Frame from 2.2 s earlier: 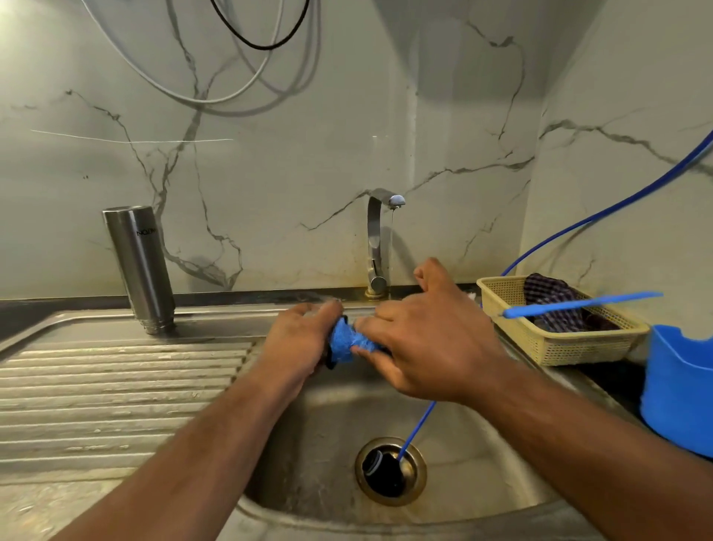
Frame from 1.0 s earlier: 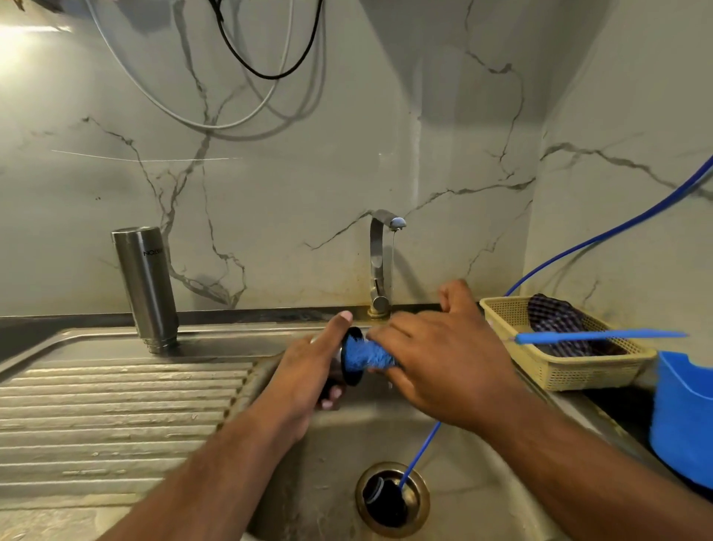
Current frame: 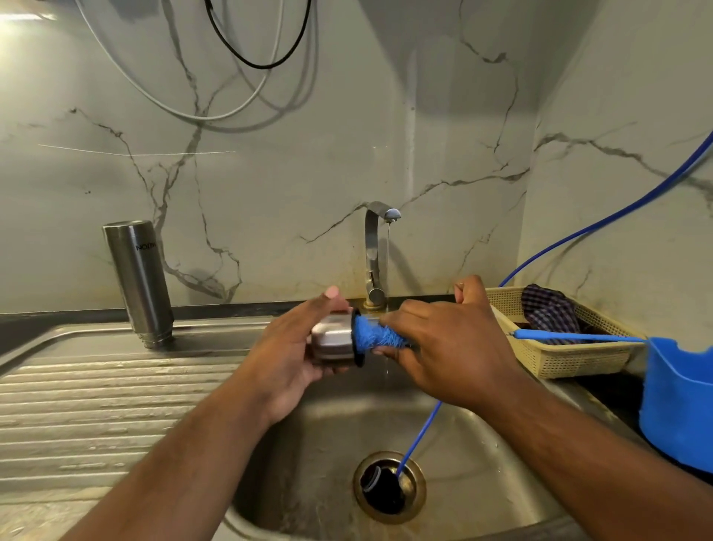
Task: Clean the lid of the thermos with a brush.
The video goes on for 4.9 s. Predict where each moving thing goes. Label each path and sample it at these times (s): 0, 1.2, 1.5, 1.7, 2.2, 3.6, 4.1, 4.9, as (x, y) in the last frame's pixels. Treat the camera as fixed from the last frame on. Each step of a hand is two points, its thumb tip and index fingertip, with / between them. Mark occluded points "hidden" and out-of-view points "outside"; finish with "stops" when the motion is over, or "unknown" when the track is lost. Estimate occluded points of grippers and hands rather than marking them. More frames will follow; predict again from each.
steel thermos lid cup: (336, 340) (336, 344) (350, 342) (338, 351) (336, 357) (301, 313) (377, 342) (464, 382)
blue bottle brush: (457, 334) (456, 325) (462, 332) (454, 326) (449, 323) (499, 260) (631, 233) outside
left hand: (338, 298)/(352, 306) (344, 309)/(369, 347) (370, 333)/(368, 315) (340, 307)/(360, 338) (333, 305)/(354, 336) (334, 319)/(305, 290) (416, 357)/(381, 317) (501, 407)/(465, 356)
right hand: (375, 352)/(381, 329) (380, 351)/(378, 327) (379, 348)/(383, 328) (379, 357)/(377, 328) (382, 359)/(373, 327) (402, 259)/(411, 227) (500, 308)/(489, 272) outside/(681, 331)

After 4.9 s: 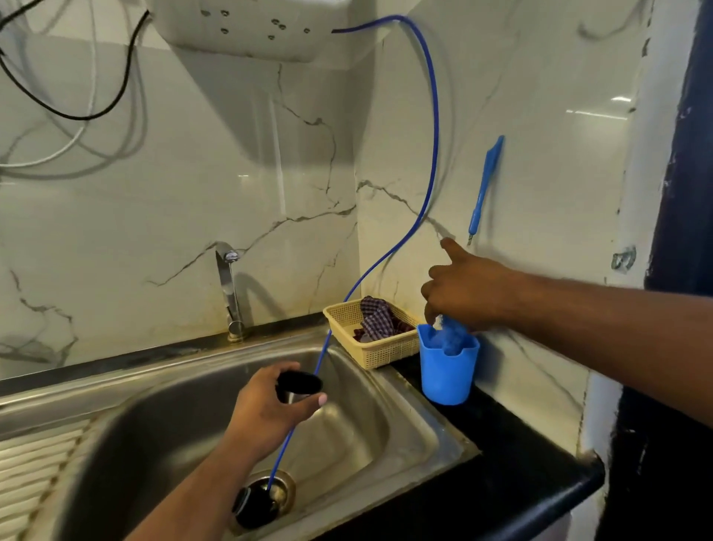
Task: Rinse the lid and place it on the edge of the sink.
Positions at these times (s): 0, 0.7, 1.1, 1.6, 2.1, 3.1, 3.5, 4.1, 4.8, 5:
steel thermos lid cup: (299, 387) (278, 378) (250, 362) (251, 358) (247, 360) (245, 350) (238, 351) (239, 347) (233, 342) (247, 342)
blue bottle brush: (462, 273) (447, 338) (447, 338) (447, 338) (447, 338) (447, 338) (447, 338) (447, 338) (447, 338) hidden
left hand: (324, 399)/(301, 366) (303, 378)/(276, 353) (245, 334)/(254, 353) (230, 388)/(234, 362) (236, 305)/(232, 304) (226, 324)/(228, 340) (239, 348)/(231, 346) (229, 343)/(245, 345) (213, 346)/(227, 349) (234, 345)/(253, 350)
right hand: (463, 320)/(428, 317) (423, 315)/(377, 284) (246, 398)/(224, 337) (241, 349)/(250, 347) (226, 379)/(244, 352) (231, 346)/(245, 348) (239, 336)/(227, 353) (242, 336)/(232, 329) (214, 350)/(234, 319) (232, 330)/(244, 344)

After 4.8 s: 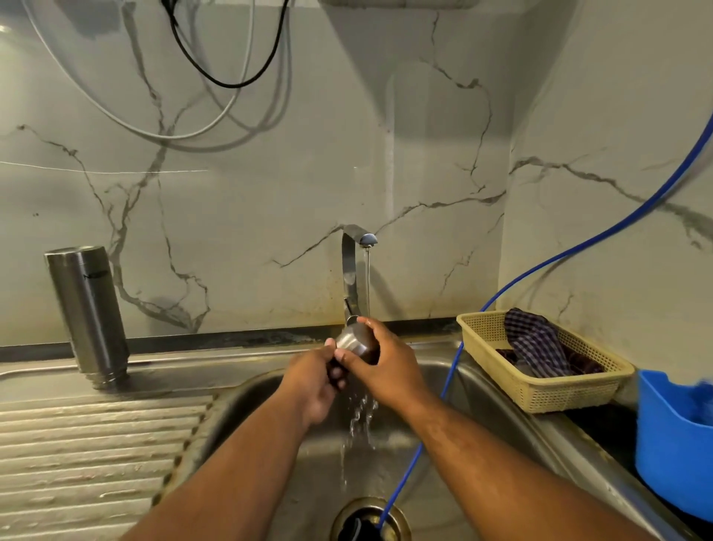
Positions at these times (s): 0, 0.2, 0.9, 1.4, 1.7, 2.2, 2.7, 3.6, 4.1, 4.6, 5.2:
steel thermos lid cup: (356, 342) (373, 345) (367, 330) (353, 335) (350, 328) (370, 338) (348, 332) (356, 339) (358, 339) (362, 341) (366, 338)
left hand: (334, 343)/(348, 349) (359, 347)/(379, 356) (353, 339)/(364, 341) (335, 333)/(347, 342) (333, 325)/(347, 335) (377, 337)/(364, 331) (338, 323)/(350, 321) (338, 325)/(361, 341) (332, 326)/(363, 342) (350, 332)/(339, 314) (376, 346)/(359, 320)
right hand: (338, 349)/(359, 315) (359, 328)/(367, 346) (352, 342)/(362, 345) (345, 352)/(353, 298) (341, 348)/(355, 300) (353, 345)/(372, 317) (356, 325)/(354, 323) (354, 334)/(348, 332) (340, 345)/(354, 318) (343, 350)/(373, 327) (352, 349)/(378, 326)

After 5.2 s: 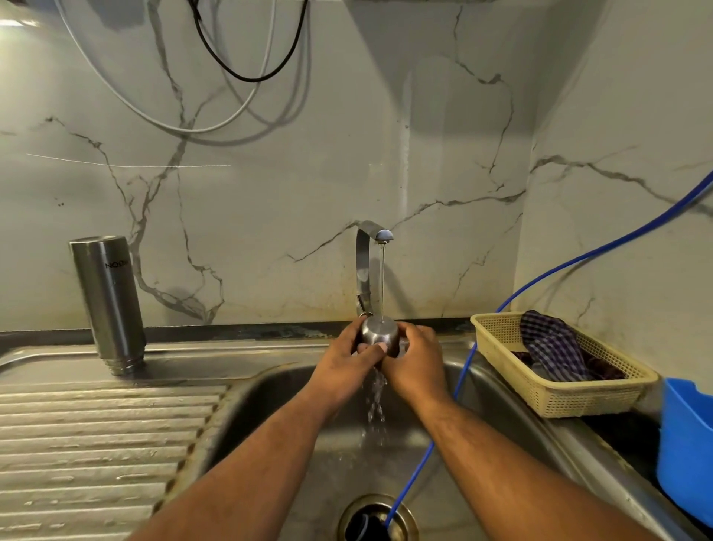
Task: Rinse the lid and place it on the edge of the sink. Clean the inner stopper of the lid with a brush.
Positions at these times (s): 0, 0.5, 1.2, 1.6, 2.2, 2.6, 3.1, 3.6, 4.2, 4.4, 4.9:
steel thermos lid cup: (379, 335) (390, 336) (388, 340) (368, 337) (349, 350) (307, 405) (239, 362) (186, 356) (172, 358) stops
left hand: (389, 343)/(372, 317) (348, 344)/(368, 355) (395, 356)/(372, 319) (384, 350)/(360, 317) (371, 363)/(342, 330) (312, 432)/(297, 388) (234, 369)/(202, 352) (191, 340)/(178, 343) (238, 357)/(219, 340) (303, 360)/(285, 342) (364, 447)/(359, 421)
right hand: (364, 346)/(391, 323) (373, 351)/(399, 323) (409, 327)/(373, 355) (384, 327)/(366, 349) (376, 356)/(381, 376) (326, 370)/(327, 381) (319, 416)/(314, 407) (292, 428)/(289, 416) (300, 423)/(297, 411) (325, 405)/(325, 402) (381, 381)/(384, 397)

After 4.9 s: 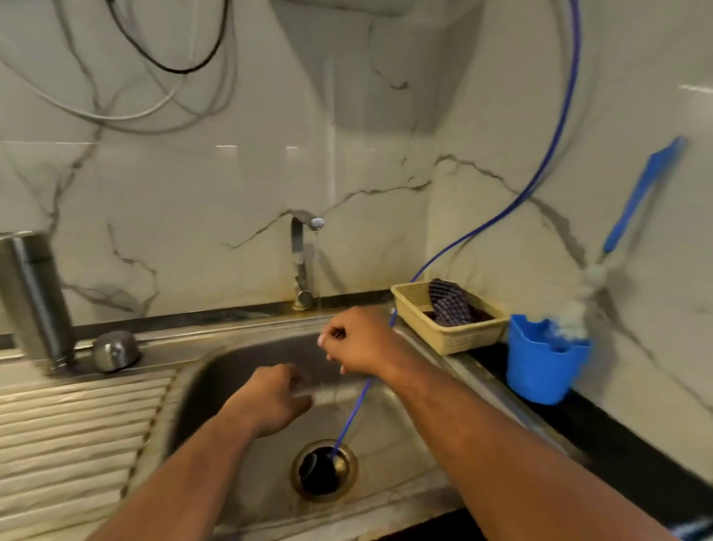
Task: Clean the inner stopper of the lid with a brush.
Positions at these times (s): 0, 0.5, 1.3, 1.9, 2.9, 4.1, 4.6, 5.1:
blue bottle brush: (596, 273) (596, 273) (589, 277) (598, 272) (604, 276) (350, 311) (338, 336) (348, 327)
black thermos stopper: (317, 471) (317, 471) (317, 471) (317, 471) (314, 429) (292, 333) (274, 345) (280, 331)
left hand: (312, 395)/(307, 377) (341, 418)/(338, 395) (332, 428)/(322, 410) (333, 442)/(324, 420) (307, 438)/(305, 435) (279, 333)/(285, 334) (267, 339)/(273, 333) (268, 335)/(274, 320)
right hand: (323, 340)/(327, 352) (512, 315)/(482, 300) (584, 322)/(541, 319) (585, 319)/(542, 314) (590, 323)/(547, 305) (335, 327)/(330, 300) (335, 344)/(309, 301) (337, 334)/(319, 296)

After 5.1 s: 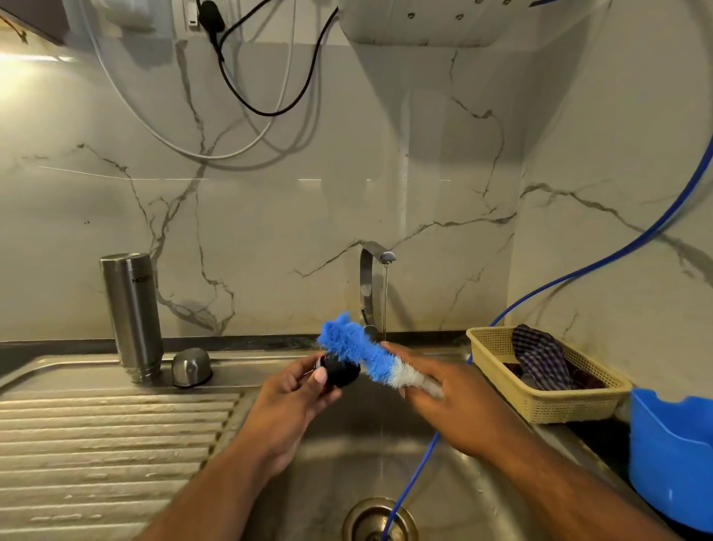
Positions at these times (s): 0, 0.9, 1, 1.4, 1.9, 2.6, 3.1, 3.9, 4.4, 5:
blue bottle brush: (414, 379) (404, 375) (401, 377) (395, 405) (409, 379) (412, 376) (396, 380) (388, 381) (383, 373) (391, 376)
black thermos stopper: (339, 369) (316, 359) (310, 362) (308, 352) (303, 360) (299, 357) (321, 369) (288, 368) (309, 373) (306, 369)
left hand: (326, 375)/(334, 358) (297, 356)/(330, 358) (292, 353)/(327, 358) (296, 362)/(313, 364) (285, 351)/(320, 365) (277, 350)/(316, 353) (297, 352)/(336, 366) (270, 360)/(307, 369) (284, 353)/(319, 377) (283, 345)/(310, 363)
right hand: (400, 384)/(383, 338) (381, 373)/(374, 331) (378, 376)/(369, 335) (364, 409)/(352, 363) (385, 381)/(377, 341) (387, 376)/(381, 338) (374, 381)/(367, 343) (373, 408)/(363, 351) (363, 398)/(356, 345) (372, 397)/(364, 344)

